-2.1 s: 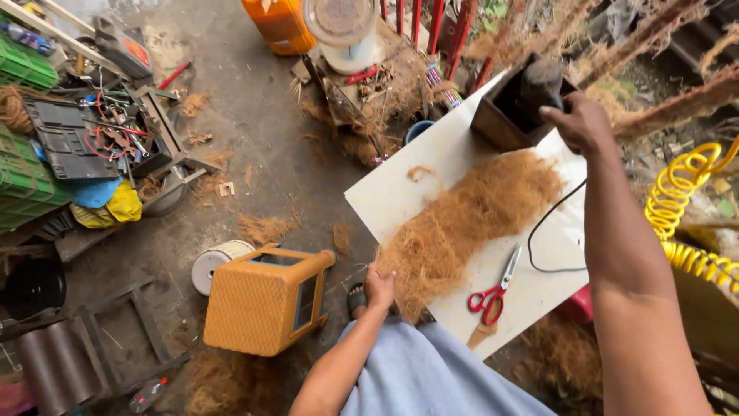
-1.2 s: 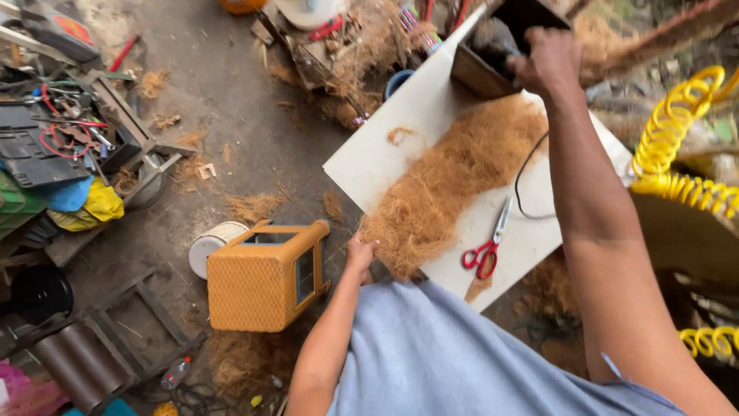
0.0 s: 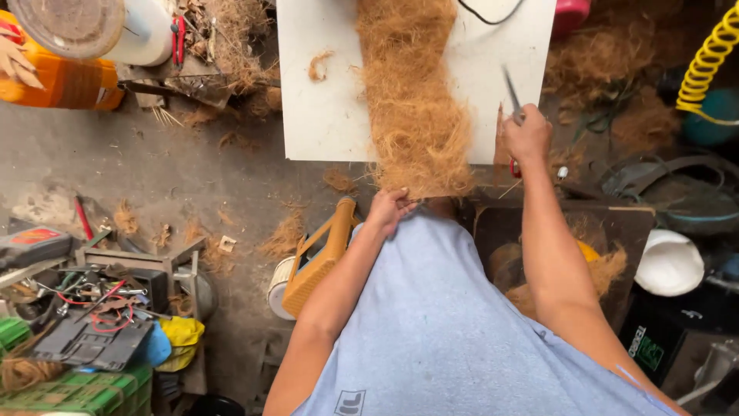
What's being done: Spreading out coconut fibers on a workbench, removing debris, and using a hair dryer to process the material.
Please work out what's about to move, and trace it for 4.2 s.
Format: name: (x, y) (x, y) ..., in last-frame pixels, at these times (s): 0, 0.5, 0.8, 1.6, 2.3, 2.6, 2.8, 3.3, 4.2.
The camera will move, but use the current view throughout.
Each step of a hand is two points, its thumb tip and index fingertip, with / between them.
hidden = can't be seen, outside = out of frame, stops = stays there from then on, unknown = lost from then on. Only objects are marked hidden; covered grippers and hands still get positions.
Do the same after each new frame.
red-handled scissors: (515, 120) (516, 171) (526, 185) (550, 352) (473, 194) (518, 198) (569, 188) (607, 121) (550, 212)
long coconut fiber mat: (413, 95) (428, 104) (435, 104) (431, 79) (433, 110) (450, 113) (463, 115) (478, 117) (410, 91)
triangular brown fiber offcut: (501, 141) (521, 136) (543, 157) hidden hidden hidden hidden hidden hidden
small curled fiber tuft: (318, 66) (318, 66) (318, 66) (318, 66) (318, 66) (321, 78) (260, 132) hidden hidden
left hand: (407, 190)/(404, 186) (428, 189)/(426, 185) (438, 197)/(432, 196) (455, 245)/(455, 235) (354, 104)/(345, 84) (321, 105)/(322, 79) (279, 149)/(269, 139) (380, 84)/(354, 68) (424, 149)/(416, 121)
right hand: (501, 120)/(510, 119) (503, 158)/(514, 162) (517, 170)/(527, 173) (562, 340)/(564, 348) (462, 183)/(476, 181) (501, 192)/(515, 188) (547, 190)/(560, 184) (594, 128)/(601, 115) (545, 204)/(553, 198)

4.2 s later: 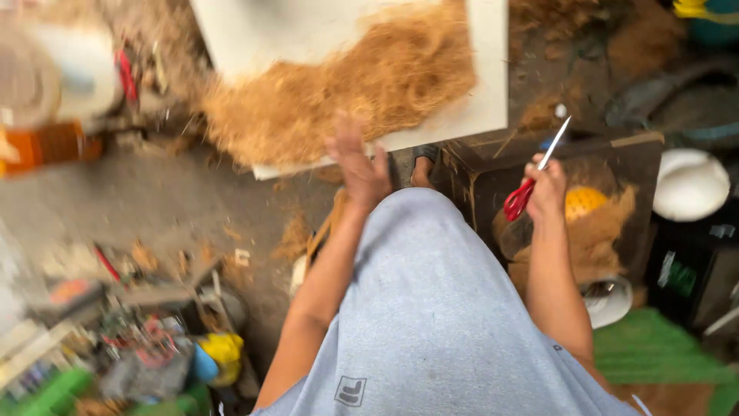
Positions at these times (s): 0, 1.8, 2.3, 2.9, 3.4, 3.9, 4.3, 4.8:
long coconut fiber mat: (344, 90) (363, 108) (344, 83) (345, 73) (348, 70) (348, 67) (348, 71) (346, 80)
left hand: (378, 145)/(360, 119) (431, 182)/(429, 163) (428, 122)/(426, 77) (440, 36)/(425, 39) (423, 44)/(423, 43) (427, 44)/(423, 49) (414, 36)/(410, 45) (411, 44)/(413, 50)
right hand: (527, 165)/(535, 157) (595, 220)/(602, 214) (427, 63)/(456, 35) (468, 2)/(469, 6) (492, 2)/(493, 3) outside/(453, 8) outside outside/(467, 7)

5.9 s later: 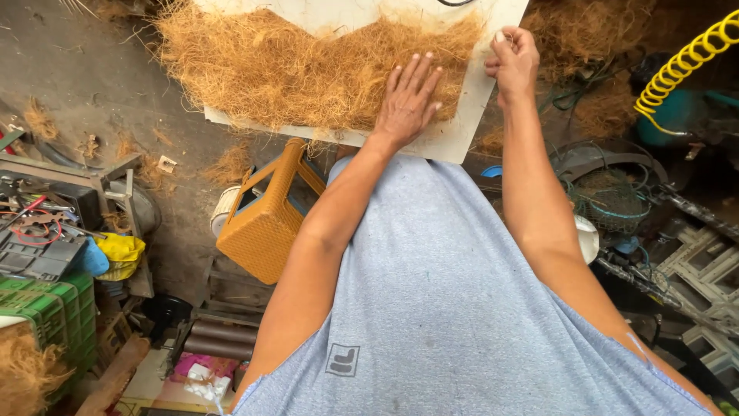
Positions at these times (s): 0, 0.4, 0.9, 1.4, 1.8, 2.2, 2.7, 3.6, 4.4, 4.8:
left hand: (438, 102)/(438, 66) (405, 117)/(413, 109) (382, 94)/(365, 70) (355, 82)/(357, 72) (376, 77)/(370, 62) (350, 76)/(343, 60) (352, 86)/(341, 62) (360, 79)/(346, 54) (357, 83)/(342, 58) (353, 91)/(342, 69)
right hand: (494, 41)/(498, 36) (431, 107)/(440, 106) (468, 71)/(470, 55) (419, 65)/(425, 57) (397, 79)/(405, 70) (417, 70)/(422, 60) (371, 78)/(371, 72) (366, 68)/(365, 68) (365, 75)/(364, 66) (377, 59)/(375, 48)

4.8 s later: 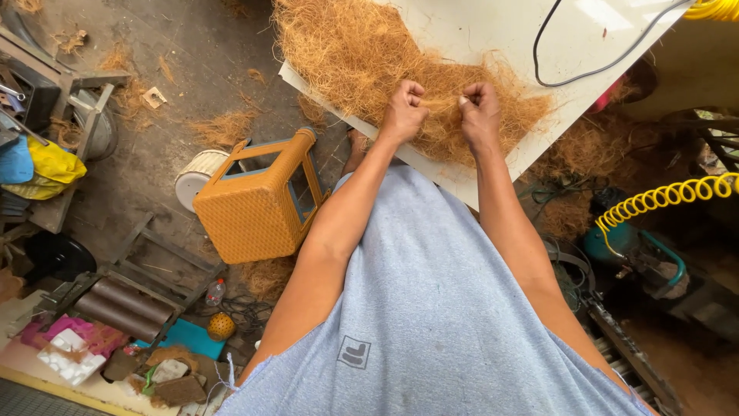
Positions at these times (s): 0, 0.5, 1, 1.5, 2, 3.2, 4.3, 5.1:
left hand: (427, 116)/(425, 94) (431, 110)/(431, 103) (431, 119)/(427, 101) (384, 114)/(381, 105) (408, 130)/(413, 124) (412, 113)/(411, 113) (415, 119)/(420, 113) (403, 100)/(402, 106)
right hand: (460, 99)/(463, 90) (437, 107)/(436, 101) (453, 93)/(451, 98) (465, 92)/(464, 95) (417, 125)/(421, 129) (414, 117)/(414, 116) (420, 123)/(420, 121) (402, 121)/(424, 89)

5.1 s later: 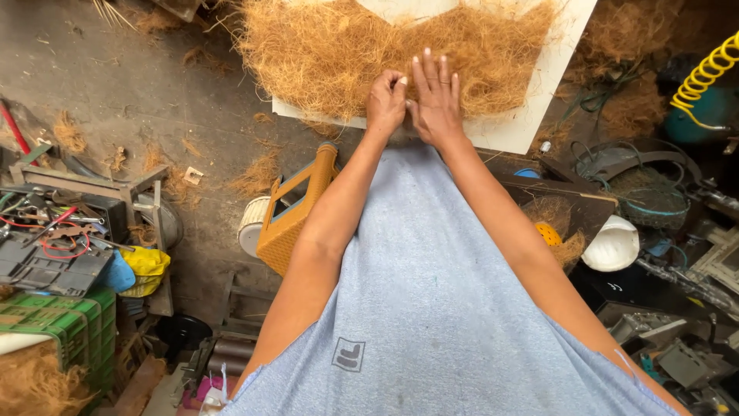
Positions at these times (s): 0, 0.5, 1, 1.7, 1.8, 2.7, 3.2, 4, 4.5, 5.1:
left hand: (402, 77)/(404, 84) (289, 41)/(292, 34) unknown
right hand: (410, 98)/(418, 57) (419, 95)/(422, 57) (455, 52)/(450, 53) (444, 65)/(441, 61) (444, 64)/(440, 61) (439, 58)/(440, 63) (470, 38)/(466, 48) (640, 53)/(657, 38) (375, 4)/(368, 1) (382, 8)/outside

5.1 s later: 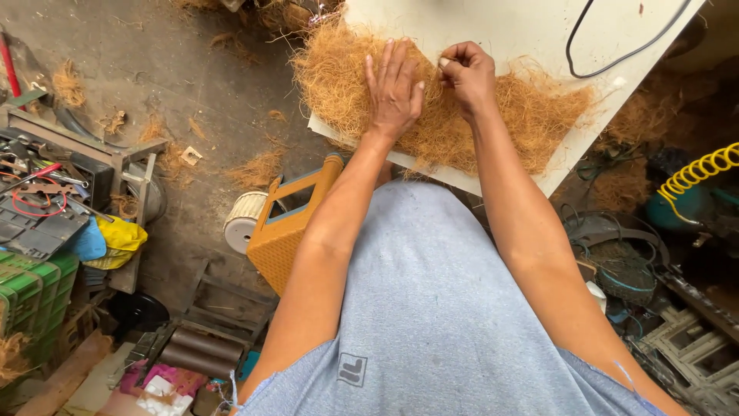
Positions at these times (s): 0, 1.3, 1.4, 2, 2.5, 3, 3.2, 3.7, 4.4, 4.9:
left hand: (419, 81)/(420, 55) (492, 157)/(506, 122) (502, 168)/(521, 132) (488, 123)/(535, 105) (507, 121)/(514, 120) (505, 121)/(509, 121) (489, 118)/(503, 119) (400, 129)/(389, 113) (397, 136)/(378, 109) (379, 118)/(359, 96)
right hand: (444, 64)/(445, 56) (593, 160)/(626, 146) (550, 147)/(586, 132) (555, 139)/(558, 142) (571, 128)/(576, 115) (549, 118)/(550, 122) (539, 120)/(535, 130) (513, 119)/(513, 113) (439, 62)/(436, 62) (406, 60)/(407, 67)

